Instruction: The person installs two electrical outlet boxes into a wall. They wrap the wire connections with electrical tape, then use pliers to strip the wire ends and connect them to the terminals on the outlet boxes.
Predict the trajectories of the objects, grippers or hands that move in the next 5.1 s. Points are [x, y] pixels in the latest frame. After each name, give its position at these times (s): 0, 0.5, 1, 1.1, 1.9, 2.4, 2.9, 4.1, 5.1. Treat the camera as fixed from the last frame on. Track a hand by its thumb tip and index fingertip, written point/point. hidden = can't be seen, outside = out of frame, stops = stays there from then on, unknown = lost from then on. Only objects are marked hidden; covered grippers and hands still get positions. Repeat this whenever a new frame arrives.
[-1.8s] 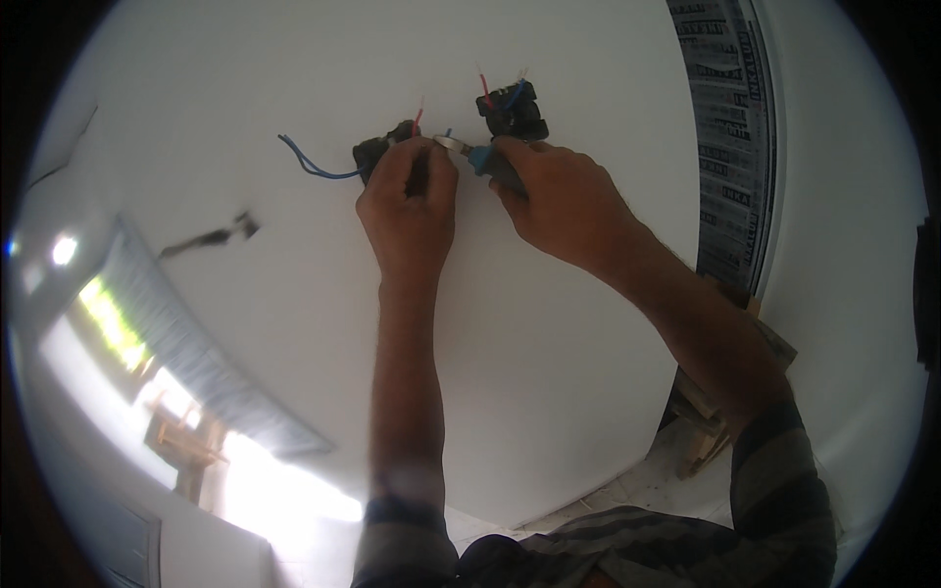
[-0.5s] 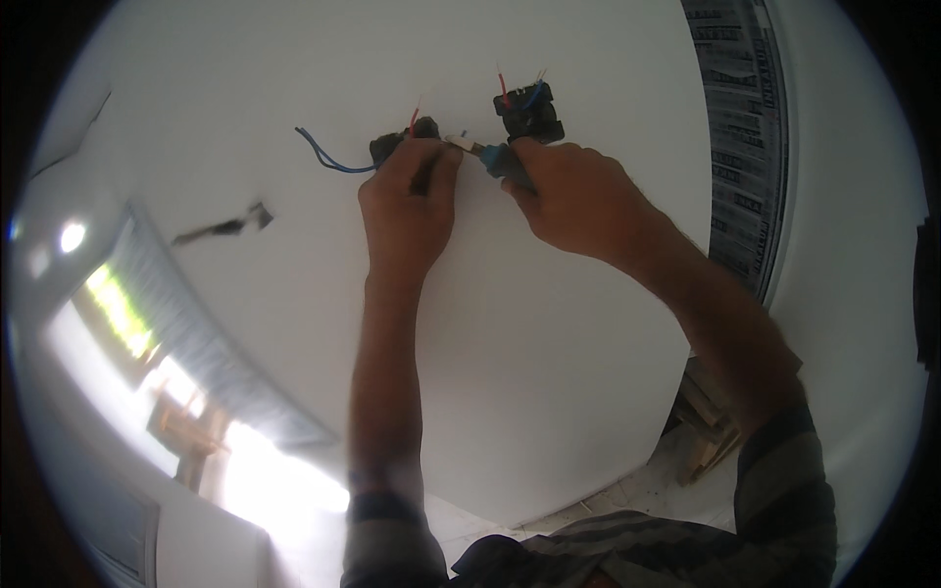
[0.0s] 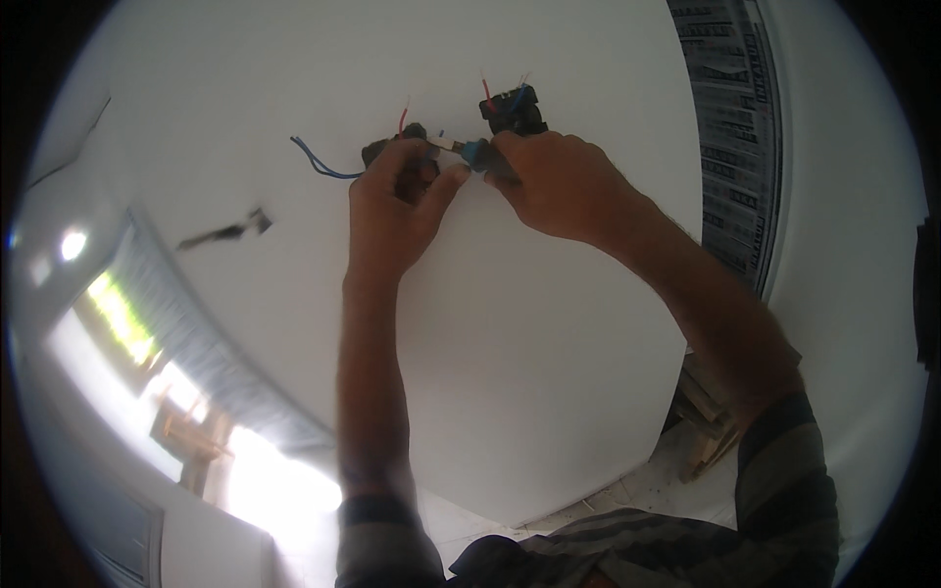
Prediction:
blue-handled pliers: [476, 154] [505, 131] [526, 162] [520, 166] [480, 160] [475, 150] [472, 147] [478, 144] [521, 120]
left hand: [447, 160]/[430, 158] [458, 151]/[426, 162] [411, 137]/[410, 142] [418, 134]/[414, 141] [426, 157]/[421, 150] [433, 154]/[431, 150] [431, 150]/[428, 148] [456, 154]/[434, 155] [447, 151]/[428, 157]
right hand: [497, 177]/[513, 168] [509, 169]/[529, 165] [535, 190]/[545, 192] [529, 195]/[540, 197] [501, 189]/[510, 166] [510, 172]/[508, 133] [506, 165]/[505, 139] [504, 164]/[518, 154] [538, 150]/[551, 144]

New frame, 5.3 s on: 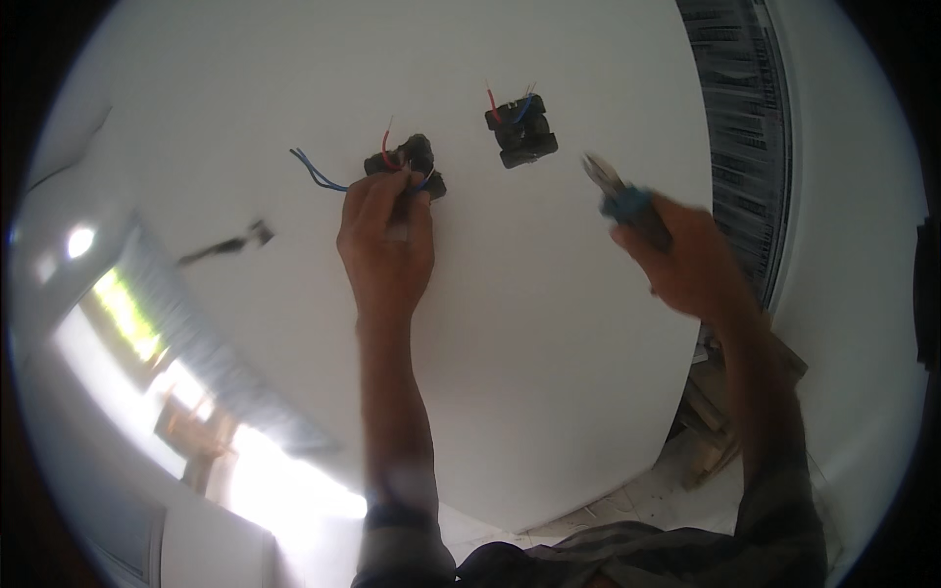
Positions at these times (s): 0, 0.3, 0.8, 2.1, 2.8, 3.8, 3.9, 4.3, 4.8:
blue-handled pliers: [626, 204] [664, 355] [679, 393] [670, 406] [665, 419] [660, 426] [661, 424] [658, 426] [651, 430]
red wire: [385, 144] [385, 144] [385, 144] [385, 144] [359, 162] [391, 161] [391, 165] [378, 177] [380, 178]
left hand: [425, 186]/[411, 179] [392, 170]/[383, 171] [349, 187]/[351, 190] [340, 209]/[349, 203] [356, 190]/[330, 170] [397, 172]/[380, 171] [400, 182]/[383, 179] [362, 203]/[365, 193] [369, 189]/[378, 189]
right hand: [621, 230]/[626, 224] [655, 368]/[656, 373] [673, 403]/[674, 407] [665, 417]/[665, 419] [664, 430]/[667, 432] [659, 438]/[661, 438] [659, 437]/[661, 437] [658, 438]/[657, 437] [651, 444]/[648, 440]

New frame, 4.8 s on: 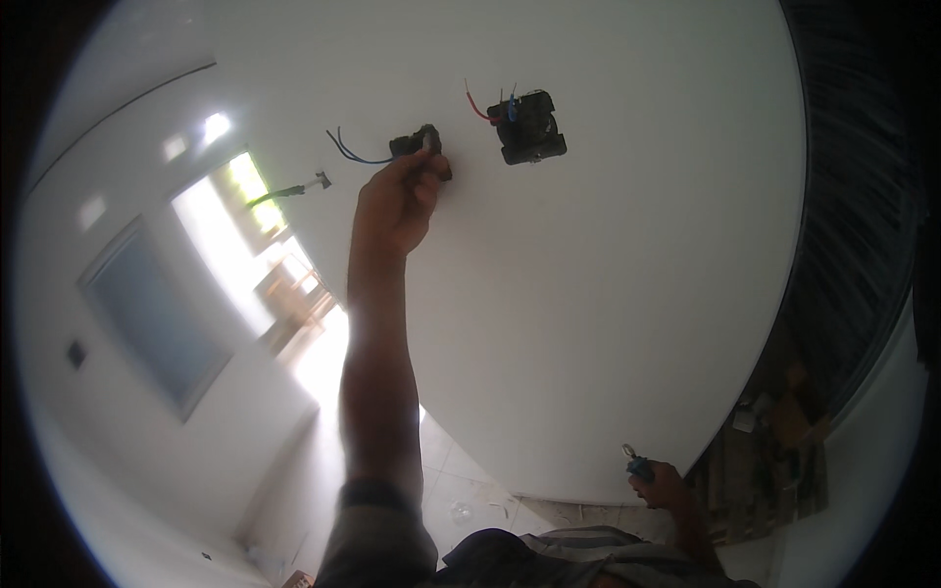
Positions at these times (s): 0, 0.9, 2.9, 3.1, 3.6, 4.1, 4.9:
blue-handled pliers: [640, 466] [624, 478] [624, 492] [622, 487] [615, 484] [610, 484] [602, 496]
left hand: [413, 153]/[423, 153] [407, 166]/[415, 162] [402, 155]/[411, 155] [420, 152]/[430, 153] [406, 151]/[411, 143] [411, 149]/[415, 143] [346, 207]/[354, 178]
right hand: [630, 479]/[633, 473] [617, 491]/[623, 486] [618, 506]/[625, 498] [616, 501]/[623, 492] [610, 498]/[619, 489] [605, 498]/[615, 490] [597, 508]/[606, 503]

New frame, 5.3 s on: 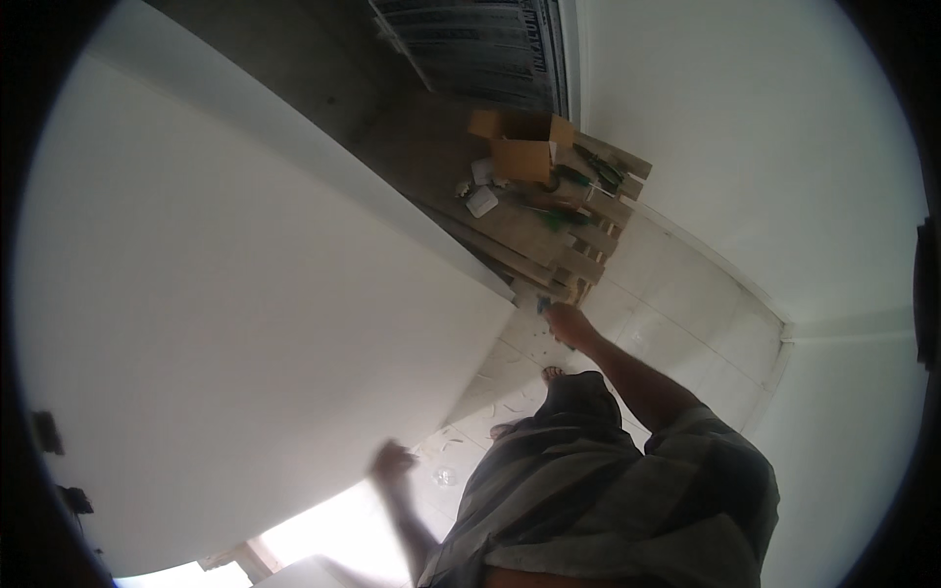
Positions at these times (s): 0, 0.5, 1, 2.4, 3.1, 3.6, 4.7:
blue-handled pliers: [545, 307] [528, 242] [544, 244] hidden hidden hidden hidden
left hand: [390, 451]/[390, 443] [470, 519]/[471, 521] [453, 488]/[454, 487] [510, 487]/[511, 490] [542, 480]/[544, 485] [516, 467]/[526, 467] unknown
right hand: [537, 318]/[544, 316] [535, 249]/[541, 234] [547, 274]/[550, 257] [638, 383]/[638, 374] [581, 347]/[587, 352] [568, 317]/[577, 326] [533, 341]/[537, 345]

